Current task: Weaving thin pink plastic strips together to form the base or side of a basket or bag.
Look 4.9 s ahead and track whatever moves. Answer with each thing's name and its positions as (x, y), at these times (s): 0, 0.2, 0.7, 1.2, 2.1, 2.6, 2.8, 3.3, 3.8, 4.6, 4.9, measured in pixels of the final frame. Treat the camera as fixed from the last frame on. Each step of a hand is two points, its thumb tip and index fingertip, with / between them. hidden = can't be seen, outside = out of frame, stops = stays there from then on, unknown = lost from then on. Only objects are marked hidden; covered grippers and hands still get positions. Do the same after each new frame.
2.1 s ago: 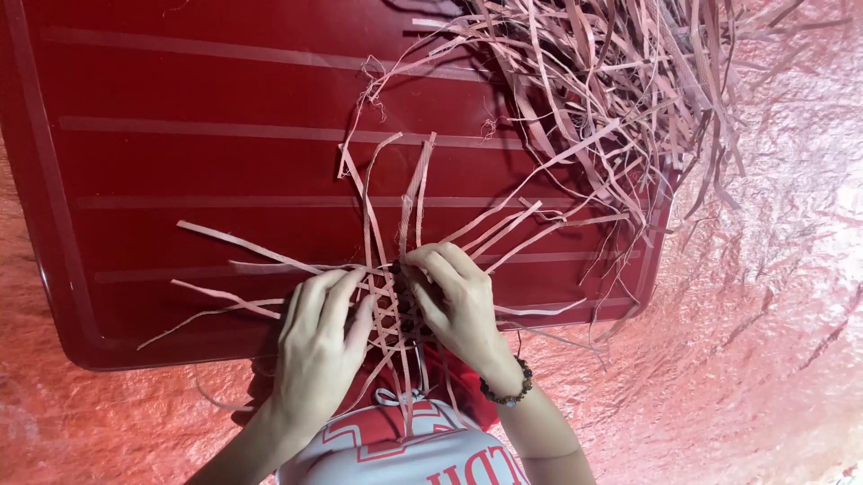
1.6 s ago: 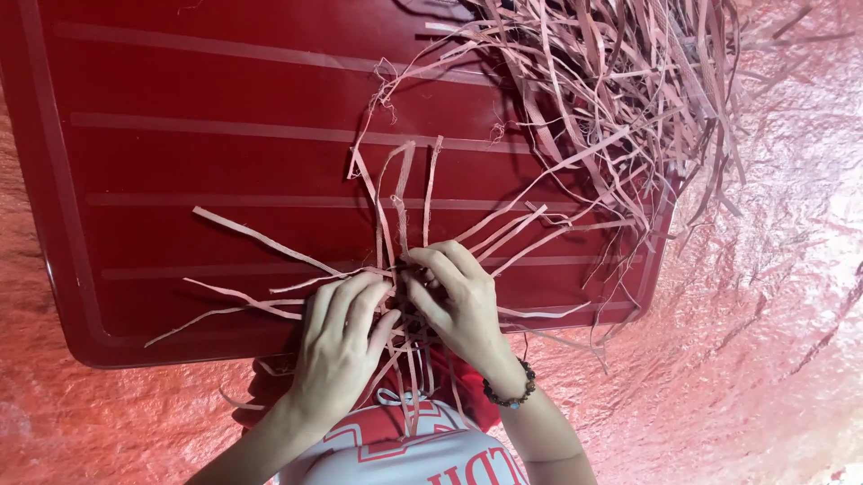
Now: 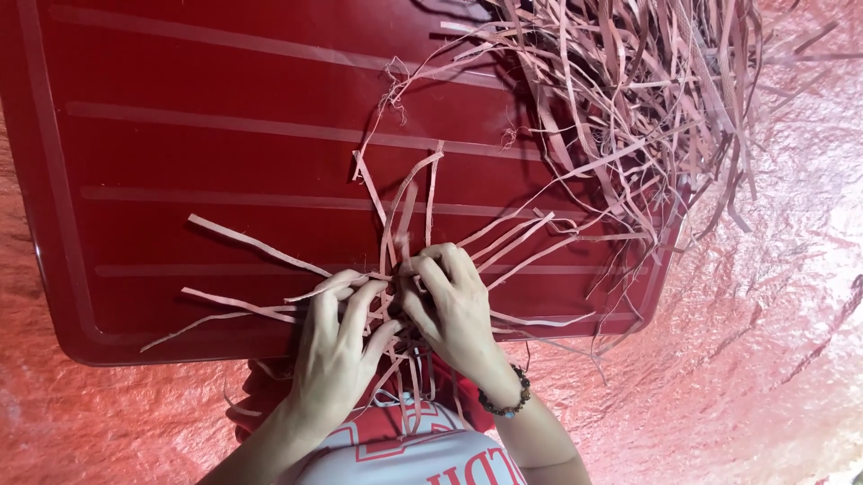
woven pink strip lattice: (395, 315) (395, 315) (395, 314) (395, 318) (398, 316) (400, 322) (399, 322) (402, 320) (403, 322) (417, 315) (418, 310)
left hand: (392, 320)/(380, 283) (391, 320)/(378, 288) (395, 318)/(370, 269) (390, 319)/(381, 289) (397, 323)/(386, 291) (323, 261)/(349, 260) (375, 267)/(370, 227) (360, 306)/(366, 298) (368, 308)/(395, 292) (413, 310)/(406, 273) (408, 305)/(414, 268)
right hand: (408, 282)/(409, 272) (409, 290)/(397, 269) (403, 286)/(400, 271) (409, 294)/(389, 271) (419, 297)/(398, 270) (397, 285)/(393, 281) (396, 284)/(392, 283) (424, 303)/(395, 281) (396, 284)/(399, 276) (434, 281)/(432, 267) (439, 273)/(437, 264)

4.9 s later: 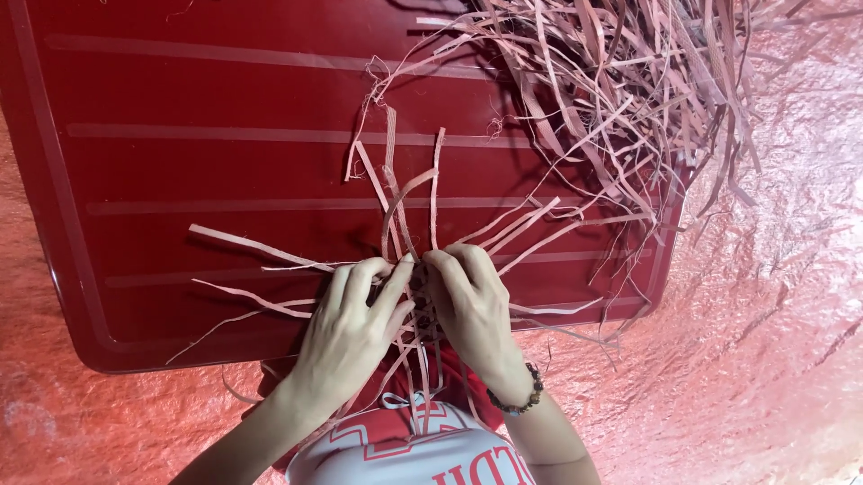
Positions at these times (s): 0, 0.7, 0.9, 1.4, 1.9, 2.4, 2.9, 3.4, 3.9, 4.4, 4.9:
right hand: (432, 264)/(430, 255) (431, 269)/(431, 259) (429, 267)/(432, 263) (456, 260)/(458, 252) (452, 243)/(482, 247) (444, 247)/(463, 264) (456, 260)/(466, 257) (471, 298)/(475, 293) (465, 287)/(470, 274) (465, 273)/(463, 274) (464, 272)/(458, 269)

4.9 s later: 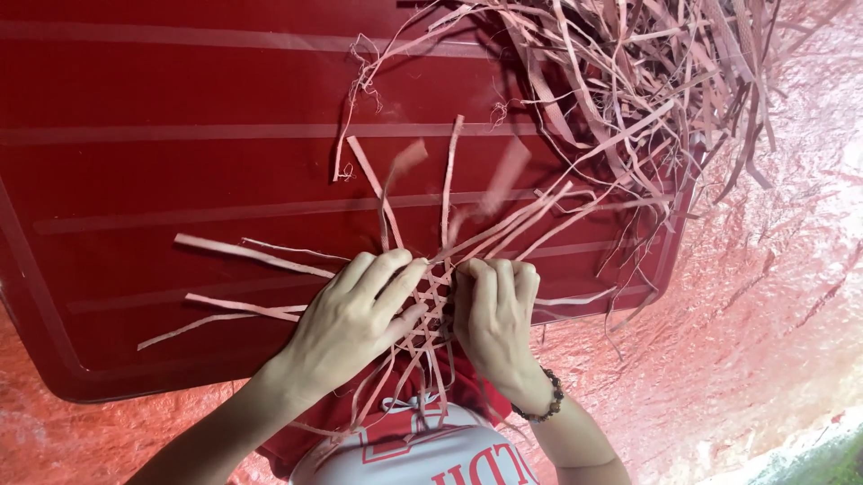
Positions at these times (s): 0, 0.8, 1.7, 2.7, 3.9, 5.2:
left hand: (420, 300)/(427, 264) (427, 267)/(424, 262) (406, 269)/(422, 257) (408, 259)/(413, 257) (408, 264)/(412, 262) (401, 267)/(405, 272)
right hand: (469, 274)/(462, 272) (465, 266)/(464, 267) (437, 280)/(452, 266) (429, 258)/(435, 261) stops

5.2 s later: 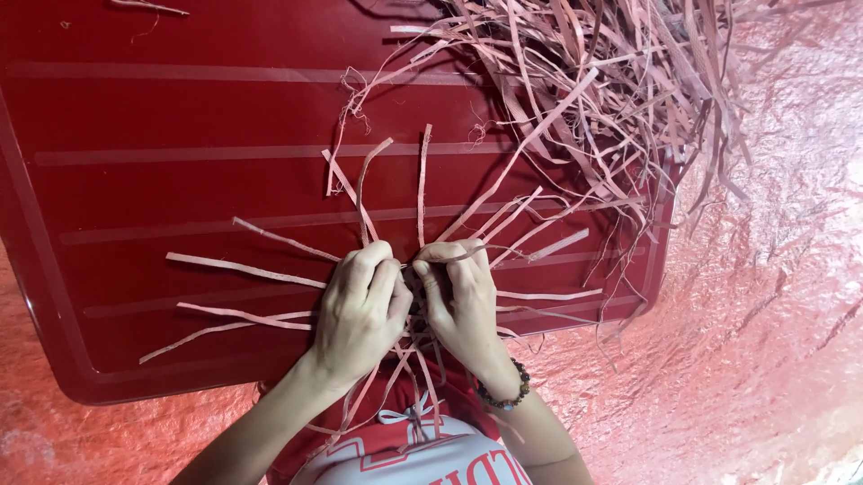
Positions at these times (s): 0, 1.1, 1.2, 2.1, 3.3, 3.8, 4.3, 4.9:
left hand: (393, 269)/(396, 274) (401, 292)/(398, 274) (400, 294)/(398, 273) (371, 273)/(364, 235) (401, 284)/(418, 284) (403, 260)/(405, 255) (402, 259)/(402, 252) (380, 311)/(370, 274)
right hand: (419, 261)/(420, 262) (413, 265)/(417, 267) (413, 268)/(417, 264) (411, 267)/(416, 265) (415, 263)/(415, 259) (413, 265)/(412, 260) (415, 267)/(414, 261) (496, 294)/(492, 277)

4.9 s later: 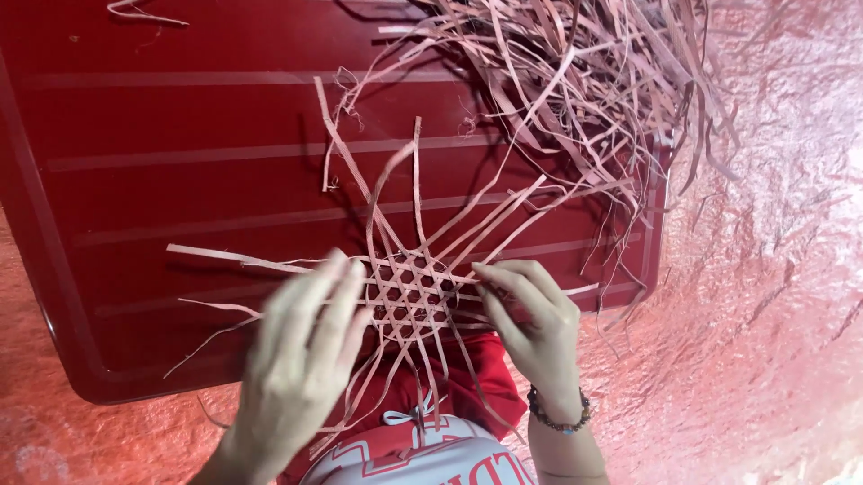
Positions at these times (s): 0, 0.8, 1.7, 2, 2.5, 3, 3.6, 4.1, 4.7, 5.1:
left hand: (368, 307)/(354, 269) (392, 350)/(366, 284) (387, 340)/(365, 283) (389, 337)/(393, 289) (394, 341)/(404, 301) (392, 334)/(404, 302) (414, 336)/(406, 303) (419, 329)/(406, 305) (397, 342)/(407, 305) (400, 340)/(404, 309)
right hand: (482, 286)/(477, 269) (484, 294)/(475, 273) (452, 300)/(450, 280) (417, 341)/(415, 316) (419, 340)/(413, 320) (422, 340)/(415, 323) (433, 337)/(425, 313) (435, 336)/(426, 313) (431, 335)/(425, 315) (434, 341)/(425, 320)

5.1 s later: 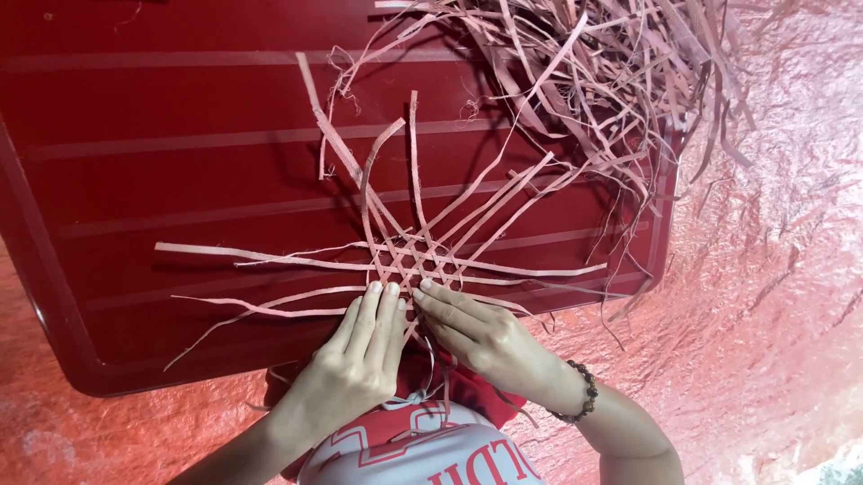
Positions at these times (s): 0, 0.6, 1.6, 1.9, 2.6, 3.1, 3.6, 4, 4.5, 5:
left hand: (399, 335)/(402, 303) (404, 334)/(403, 301) (439, 311)/(412, 287) (434, 316)/(411, 286) (433, 272)/(465, 262) (448, 293)/(463, 281) (442, 293)/(464, 287) (453, 299)/(456, 288) (408, 284)/(415, 269) (431, 319)/(435, 275)
right hand: (433, 335)/(424, 314) (453, 323)/(439, 299) (456, 310)/(440, 282) (455, 314)/(443, 288) (481, 295)/(474, 279) (479, 280)/(480, 277) (482, 270)/(485, 261) (479, 267)/(478, 265) (482, 273)/(483, 261) (425, 243)/(423, 229)

